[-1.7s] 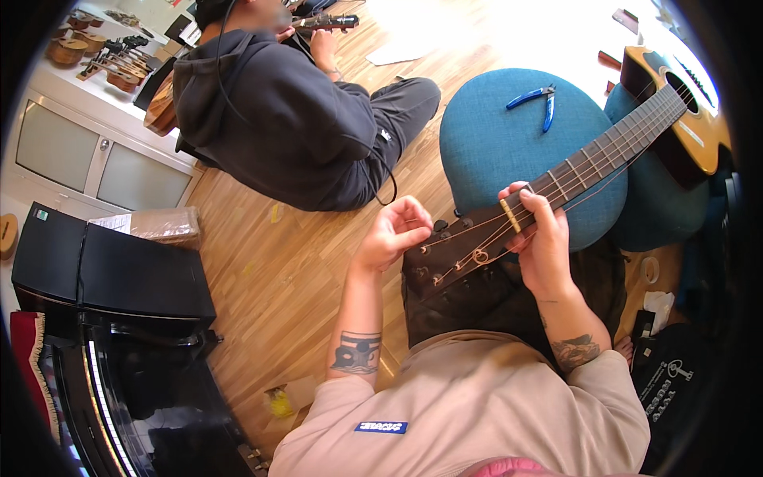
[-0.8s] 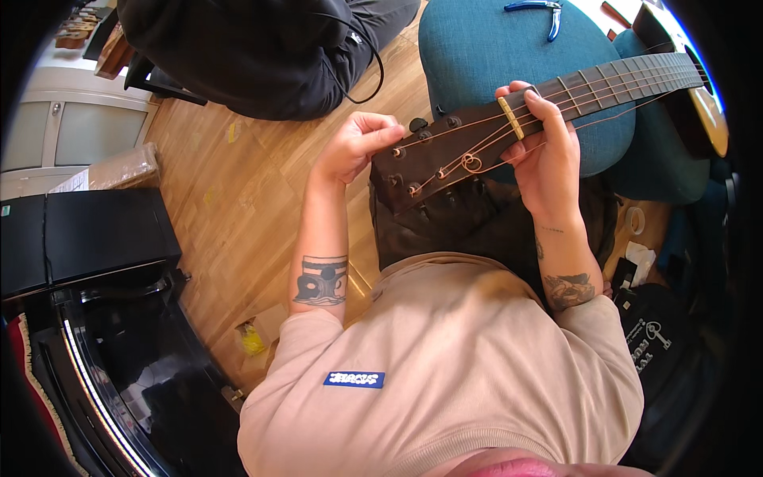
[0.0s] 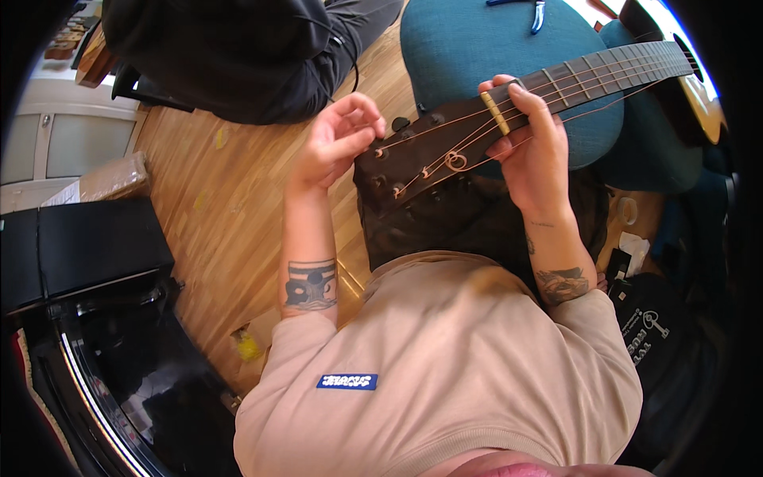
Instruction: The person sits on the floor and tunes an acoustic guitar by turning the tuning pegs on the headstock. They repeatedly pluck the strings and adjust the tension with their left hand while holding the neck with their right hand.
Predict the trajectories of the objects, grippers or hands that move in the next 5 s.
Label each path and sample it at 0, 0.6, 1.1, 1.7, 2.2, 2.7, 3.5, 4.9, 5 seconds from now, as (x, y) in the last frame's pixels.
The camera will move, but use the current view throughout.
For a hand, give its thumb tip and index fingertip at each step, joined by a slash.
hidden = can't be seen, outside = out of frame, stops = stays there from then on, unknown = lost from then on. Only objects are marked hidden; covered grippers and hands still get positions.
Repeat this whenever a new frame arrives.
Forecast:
left hand: (375, 137)/(370, 118) (379, 130)/(375, 142) (372, 148)/(376, 127) (385, 134)/(386, 125) (382, 138)/(361, 140) (374, 146)/(375, 120) (374, 136)/(368, 133) (376, 139)/(384, 138) (376, 140)/(384, 139)

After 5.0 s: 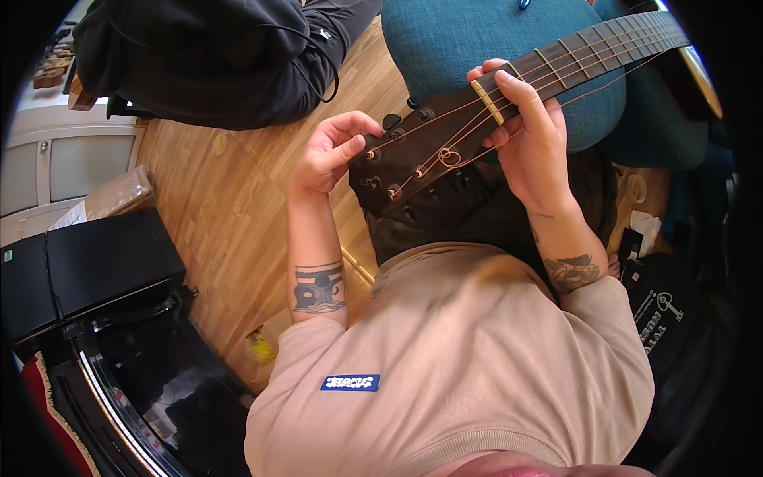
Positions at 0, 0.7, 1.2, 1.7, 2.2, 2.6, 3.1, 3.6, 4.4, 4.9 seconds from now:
left hand: (366, 135)/(376, 133) (364, 140)/(362, 127) (366, 134)/(371, 132) (355, 135)/(349, 133) (371, 135)/(368, 124) (355, 149)/(347, 129) (368, 137)/(370, 130) (356, 144)/(353, 148) (367, 137)/(376, 130) (363, 137)/(351, 139)
right hand: (510, 73)/(490, 67) (509, 74)/(489, 68) (509, 74)/(487, 68) (510, 74)/(488, 67) (509, 75)/(490, 69) (501, 76)/(484, 70) (499, 82)/(483, 75) (496, 81)/(481, 74) (506, 76)/(484, 71) (505, 77)/(484, 70)

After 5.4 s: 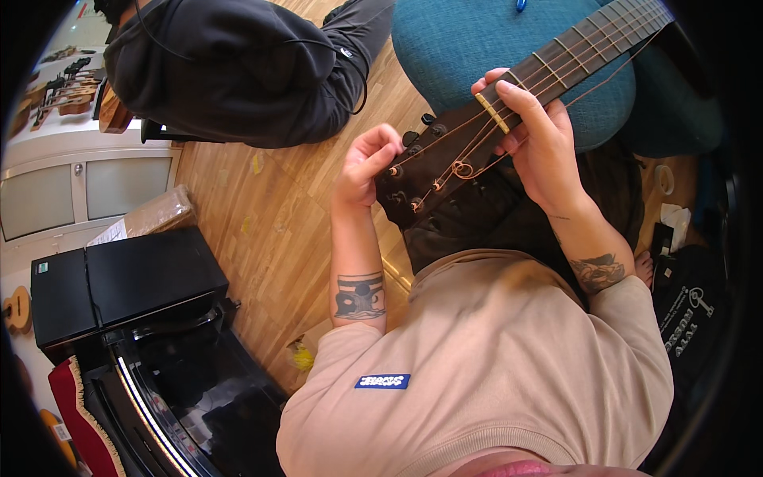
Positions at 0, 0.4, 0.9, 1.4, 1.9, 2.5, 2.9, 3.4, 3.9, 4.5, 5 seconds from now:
acoustic guitar: (550, 68) (548, 70) (548, 70) (549, 68) (556, 68) (563, 64) stops
left hand: (395, 147)/(392, 148) (393, 147)/(383, 159) (395, 151)/(392, 144) (393, 149)/(384, 158) (400, 152)/(394, 144) (388, 160)/(384, 156) (396, 161)/(393, 150) (383, 159)/(392, 156) (390, 159)/(400, 153) (400, 155)/(404, 150) (398, 151)/(389, 166)

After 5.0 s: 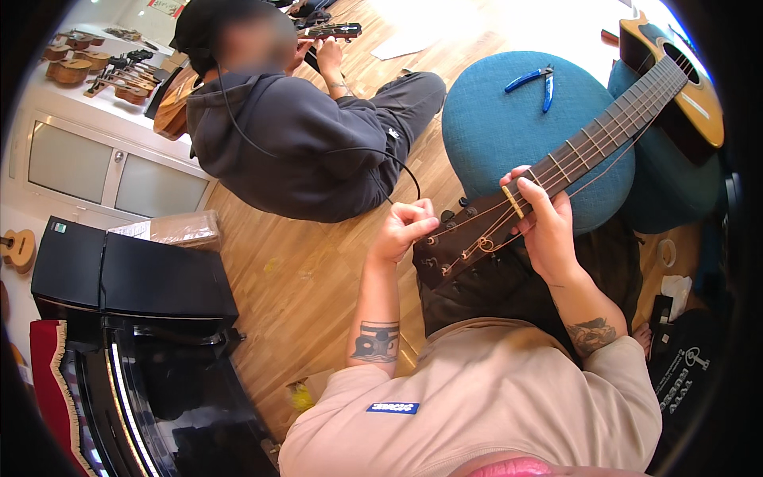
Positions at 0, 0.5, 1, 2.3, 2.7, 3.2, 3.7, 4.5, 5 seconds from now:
left hand: (432, 223)/(422, 235) (433, 220)/(431, 218) (426, 227)/(418, 232) (431, 232)/(429, 229) (429, 229)/(418, 226) (424, 229)/(428, 226) (427, 228)/(416, 223) (434, 224)/(434, 213) (428, 233)/(437, 230)

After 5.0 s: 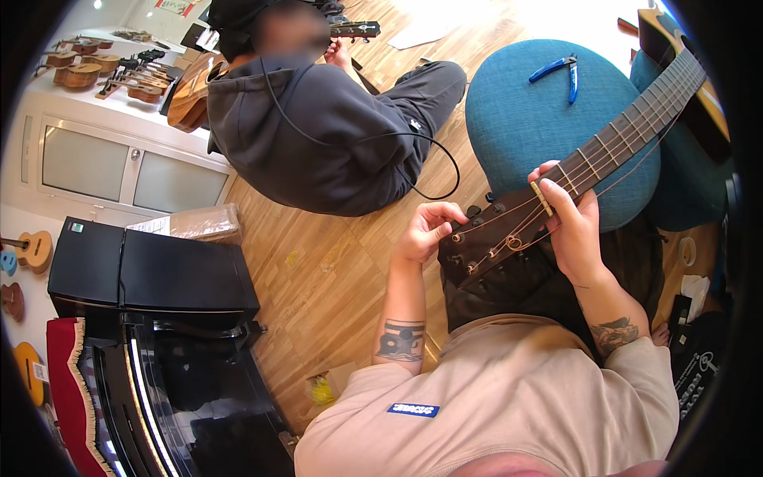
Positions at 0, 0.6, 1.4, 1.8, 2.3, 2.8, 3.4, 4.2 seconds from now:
left hand: (454, 227)/(463, 224) (452, 226)/(453, 207) (452, 216)/(459, 205) (457, 214)/(447, 219) (460, 215)/(457, 199) (451, 218)/(455, 213) (452, 216)/(447, 228) (455, 222)/(455, 222)

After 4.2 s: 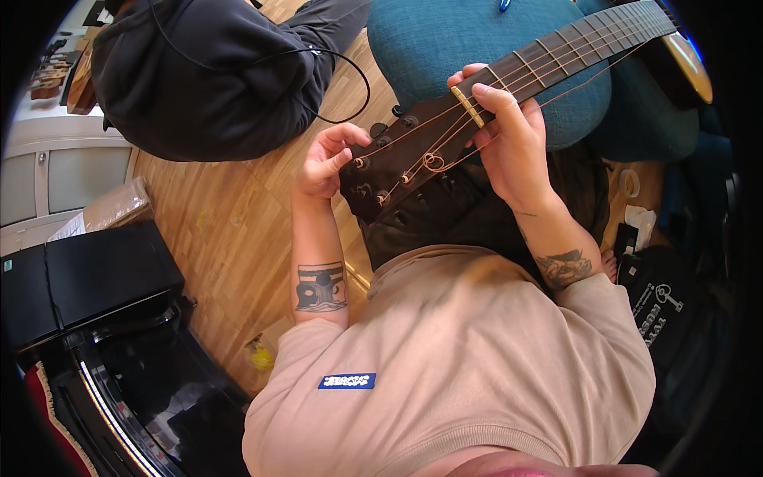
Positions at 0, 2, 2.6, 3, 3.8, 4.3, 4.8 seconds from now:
acoustic guitar: (535, 66) (520, 65) (484, 52) (483, 31) (491, 73) (533, 68) (541, 67)
left hand: (359, 148)/(359, 149) (343, 149)/(353, 138) (334, 149)/(328, 136) (322, 140)/(319, 135) (344, 137)/(334, 147) (352, 160)/(361, 149) (360, 140)/(362, 154)
right hand: (485, 85)/(470, 72) (479, 80)/(463, 70) (462, 81)/(452, 78) (456, 82)/(451, 78) (471, 84)/(454, 73) (489, 84)/(472, 70) (493, 84)/(477, 70)

